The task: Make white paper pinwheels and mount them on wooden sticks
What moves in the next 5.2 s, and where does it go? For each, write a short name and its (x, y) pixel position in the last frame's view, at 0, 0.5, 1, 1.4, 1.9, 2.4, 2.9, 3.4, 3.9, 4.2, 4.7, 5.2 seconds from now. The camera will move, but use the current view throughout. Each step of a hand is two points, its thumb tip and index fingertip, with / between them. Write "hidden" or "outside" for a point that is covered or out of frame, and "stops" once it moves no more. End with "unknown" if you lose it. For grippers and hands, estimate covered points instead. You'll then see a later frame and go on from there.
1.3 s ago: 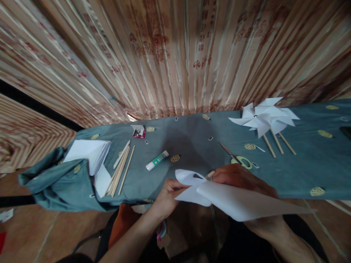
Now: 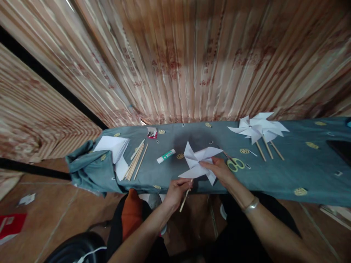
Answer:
white paper pinwheel on a wooden stick: (199, 163) (191, 177) (191, 177) (191, 177) (191, 177) (191, 177) (191, 177) (192, 177) (191, 177) (190, 174) (191, 171) (192, 174)
left hand: (196, 183)/(194, 181) (196, 203)/(194, 200) (198, 202)/(196, 199) (198, 200)/(196, 199) (197, 198)/(201, 205) (198, 196)/(205, 204) (193, 197)/(198, 205) (201, 196)/(206, 202) (203, 197)/(206, 202) (200, 197)/(204, 201) (198, 194)/(201, 199) (199, 194)/(202, 202)
right hand: (198, 162)/(198, 163) (193, 177)/(197, 175) (192, 178)/(196, 175) (192, 178)/(195, 174) (193, 178)/(199, 173) (193, 178)/(199, 174) (193, 177)/(199, 174) (193, 177)/(199, 174) (192, 178)/(198, 173) (189, 175)/(199, 171) (190, 171)/(197, 172) (194, 177)/(202, 173)

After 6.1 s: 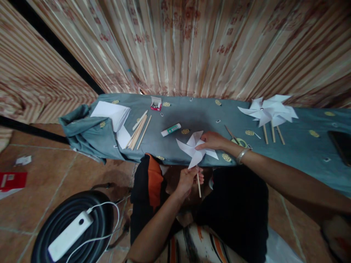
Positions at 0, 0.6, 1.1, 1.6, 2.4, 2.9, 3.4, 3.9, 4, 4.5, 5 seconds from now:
white paper pinwheel on a wooden stick: (195, 149) (196, 149) (195, 149) (195, 148) (199, 94) (205, 100) (208, 100) (210, 99) (209, 99) (208, 101) (216, 110)
left hand: (202, 166)/(202, 172) (204, 165)/(204, 172) (205, 165)/(207, 171) (204, 165)/(206, 171) (203, 114)/(203, 121) (206, 119)/(206, 124) (211, 117)/(211, 122) (213, 120)/(210, 121) (212, 120)/(209, 121) (207, 121)/(205, 123) (207, 129)/(206, 132)
right hand: (195, 149)/(204, 148) (195, 149)/(203, 146) (197, 147)/(198, 143) (195, 148)/(204, 145) (203, 132)/(200, 136) (220, 127)/(216, 130) (201, 138)/(200, 143) (202, 137)/(201, 141) (203, 137)/(201, 141) (212, 132)/(210, 137) (265, 84)/(271, 72)

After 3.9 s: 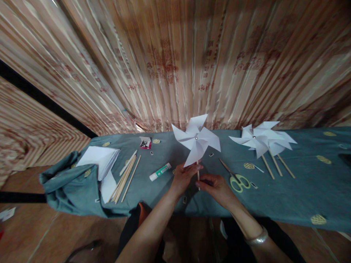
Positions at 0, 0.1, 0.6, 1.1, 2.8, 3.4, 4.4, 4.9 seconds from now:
white paper pinwheel on a wooden stick: (196, 139) (196, 139) (194, 142) (206, 150) (209, 154) (210, 153) (204, 154) (204, 154)
left hand: (202, 165)/(201, 163) (202, 165)/(200, 163) (197, 165)/(196, 165) (199, 174)/(199, 176) (200, 175)/(200, 177) (200, 175)/(200, 178) (198, 174)/(196, 172) (198, 173)/(196, 168)
right hand: (196, 182)/(196, 186) (196, 183)/(195, 186) (205, 177)/(204, 181) (244, 135)/(246, 123) (213, 146)/(215, 146) unknown

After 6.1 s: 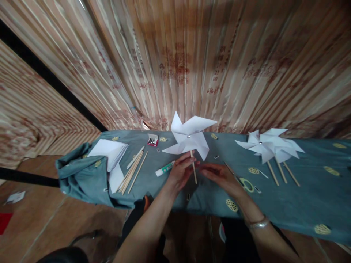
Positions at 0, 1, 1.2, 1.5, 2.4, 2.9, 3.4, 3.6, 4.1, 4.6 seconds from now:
white paper pinwheel on a wooden stick: (189, 137) (203, 138) (206, 141) (206, 141) (206, 143) (205, 142) (204, 141) (206, 142) (207, 145) (204, 142)
left hand: (196, 158)/(193, 153) (204, 167)/(200, 164) (206, 169)/(203, 166) (206, 168)/(204, 165) (206, 171)/(202, 167) (205, 170)/(201, 167) (205, 169)/(202, 166) (207, 170)/(205, 168) (205, 174)/(201, 170) (202, 171)/(200, 167)
right hand: (201, 171)/(199, 170) (223, 159)/(220, 156) (222, 159)/(219, 160) (219, 161)/(218, 163) (242, 154)/(239, 150) (222, 161)/(222, 163) (209, 167)/(209, 169) (203, 169)/(203, 171) (239, 154)/(239, 150) (221, 162)/(220, 163)

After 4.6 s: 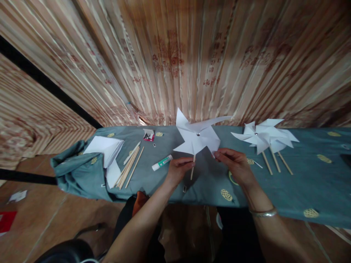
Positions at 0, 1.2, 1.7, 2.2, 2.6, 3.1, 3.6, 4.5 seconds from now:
white paper pinwheel on a wooden stick: (198, 135) (199, 134) (203, 136) (202, 141) (200, 139) (196, 136) (199, 135) (192, 129)
right hand: (214, 154)/(214, 155) (202, 161)/(202, 166) (195, 167)/(194, 172) (235, 147)/(234, 144) (219, 153)/(220, 152) (205, 159)/(206, 162) (198, 162)/(198, 166) (193, 169)/(194, 173)

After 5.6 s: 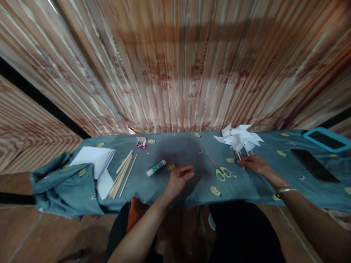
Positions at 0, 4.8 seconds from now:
right hand: (235, 161)/(241, 167) (99, 171)/(107, 168)

